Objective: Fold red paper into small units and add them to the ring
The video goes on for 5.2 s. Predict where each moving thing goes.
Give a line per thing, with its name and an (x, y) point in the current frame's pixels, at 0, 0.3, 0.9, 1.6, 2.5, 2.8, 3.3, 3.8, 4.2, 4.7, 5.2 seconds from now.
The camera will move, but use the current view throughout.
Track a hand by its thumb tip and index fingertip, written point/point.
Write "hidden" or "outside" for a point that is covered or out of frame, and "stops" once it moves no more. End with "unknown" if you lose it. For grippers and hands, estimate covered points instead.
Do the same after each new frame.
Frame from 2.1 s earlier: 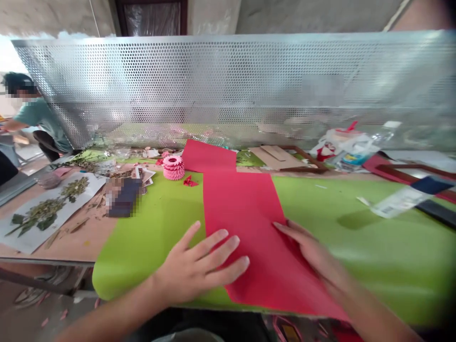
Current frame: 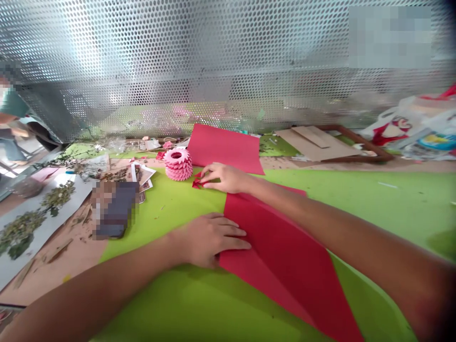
red paper sheet: (278, 255) (275, 252) (258, 222) (249, 219) (267, 231) (268, 255) (280, 246) (271, 242) (248, 253) (213, 227) (226, 220)
left hand: (231, 270)/(250, 247) (229, 265)/(247, 240) (231, 258)/(241, 213) (196, 193)/(197, 187) (243, 273)/(243, 235) (250, 324)/(253, 266) (262, 285)/(261, 248) (262, 233)/(249, 210) (228, 224)/(223, 218) (195, 203)/(190, 200) unknown
right hand: (204, 187)/(197, 185) (208, 184)/(199, 183) (206, 172)/(206, 168) (199, 174)/(198, 173) (293, 281)/(273, 236) outside/(314, 317) (301, 224)/(292, 210) (293, 230)/(290, 211) (261, 227)/(259, 215) (233, 203)/(231, 196) (240, 199)/(237, 197)

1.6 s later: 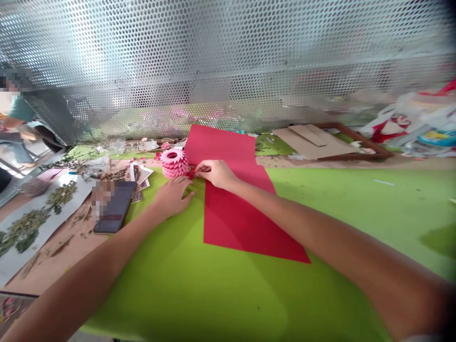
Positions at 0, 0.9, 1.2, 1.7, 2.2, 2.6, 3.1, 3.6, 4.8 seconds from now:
red paper sheet: (244, 217) (261, 228) (260, 250) (271, 242) (266, 239) (243, 250) (208, 224) (222, 218) (223, 223)
left hand: (192, 192)/(193, 186) (235, 267)/(237, 232) (237, 313)/(244, 260) (247, 275)/(247, 241) (255, 229)/(243, 207) (222, 221)/(218, 215) (189, 200)/(185, 198) unknown
right hand: (196, 174)/(195, 173) (283, 275)/(265, 232) outside/(301, 309) (291, 220)/(284, 207) (286, 226)/(284, 209) (254, 224)/(253, 213) (225, 200)/(225, 193) (234, 197)/(233, 195) (234, 201)/(231, 199)

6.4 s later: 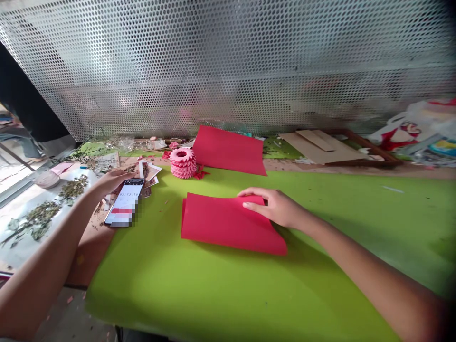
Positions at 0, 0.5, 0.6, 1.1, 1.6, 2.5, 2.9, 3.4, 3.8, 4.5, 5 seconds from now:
left hand: (137, 175)/(132, 179) (127, 162)/(124, 168) (126, 161)/(123, 165) (139, 182)/(135, 180) (139, 181)/(133, 181) (133, 161)/(131, 163) (140, 180)/(137, 179) (141, 183)/(137, 180) (139, 174)/(137, 177) (134, 180)/(131, 171) (121, 209)/(118, 194)
right hand: (244, 203)/(239, 200) (246, 195)/(242, 195) (248, 194)/(243, 192) (246, 196)/(241, 196) (246, 198)/(241, 198) (248, 194)/(242, 194) (247, 196)/(242, 197) stops

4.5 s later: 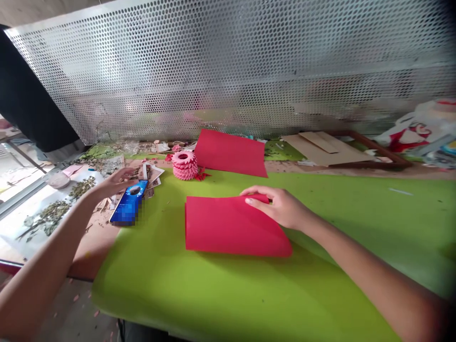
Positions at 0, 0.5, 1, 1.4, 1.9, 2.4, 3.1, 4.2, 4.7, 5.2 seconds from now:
red paper sheet: (232, 226) (232, 225) (233, 224) (234, 223) (234, 224) (227, 225) (218, 229) (216, 223) (220, 222) (234, 196)
left hand: (138, 181)/(136, 173) (125, 208)/(123, 195) (122, 212)/(121, 195) (119, 217)/(121, 200) (132, 222)/(124, 197) (168, 210)/(168, 198) (217, 197)/(218, 198) (211, 194)/(216, 191) (208, 191)/(213, 189) (197, 174)/(195, 167)
right hand: (246, 199)/(241, 199) (245, 198)/(241, 197) (246, 198)/(242, 197) (245, 196)/(242, 197) (244, 197)/(241, 197) (245, 198)/(240, 196) (252, 201)/(246, 197) (250, 198)/(248, 192) (255, 195)/(253, 191) (275, 175)/(276, 172)

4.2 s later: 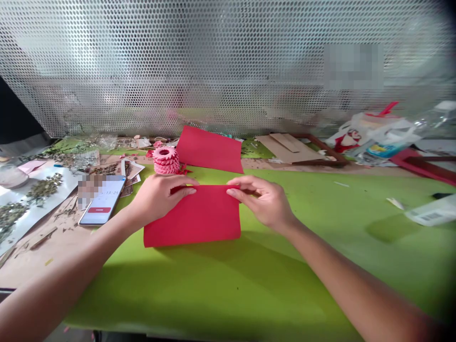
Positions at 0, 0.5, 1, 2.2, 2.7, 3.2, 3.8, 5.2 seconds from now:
red paper sheet: (195, 217) (200, 215) (213, 190) (221, 190) (216, 205) (216, 208) (223, 211) (219, 213)
left hand: (191, 188)/(196, 185) (188, 185)/(193, 183) (177, 169)/(175, 161) (178, 159)/(176, 153) (181, 187)/(187, 183) (183, 184)/(192, 186) (207, 189)/(207, 190) (235, 265)/(230, 227)
right hand: (227, 191)/(226, 186) (231, 188)/(231, 184) (249, 169)/(250, 166) (256, 164)/(253, 158) (235, 191)/(233, 190) (245, 192)/(224, 193) (249, 194)/(224, 196) (239, 261)/(228, 232)

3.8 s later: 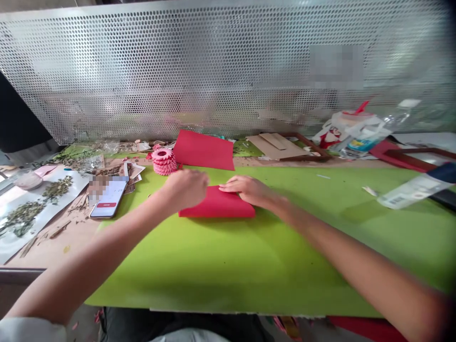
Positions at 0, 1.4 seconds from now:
left hand: (200, 183)/(201, 185) (225, 245)/(222, 216)
right hand: (240, 188)/(218, 190) (230, 244)/(221, 221)

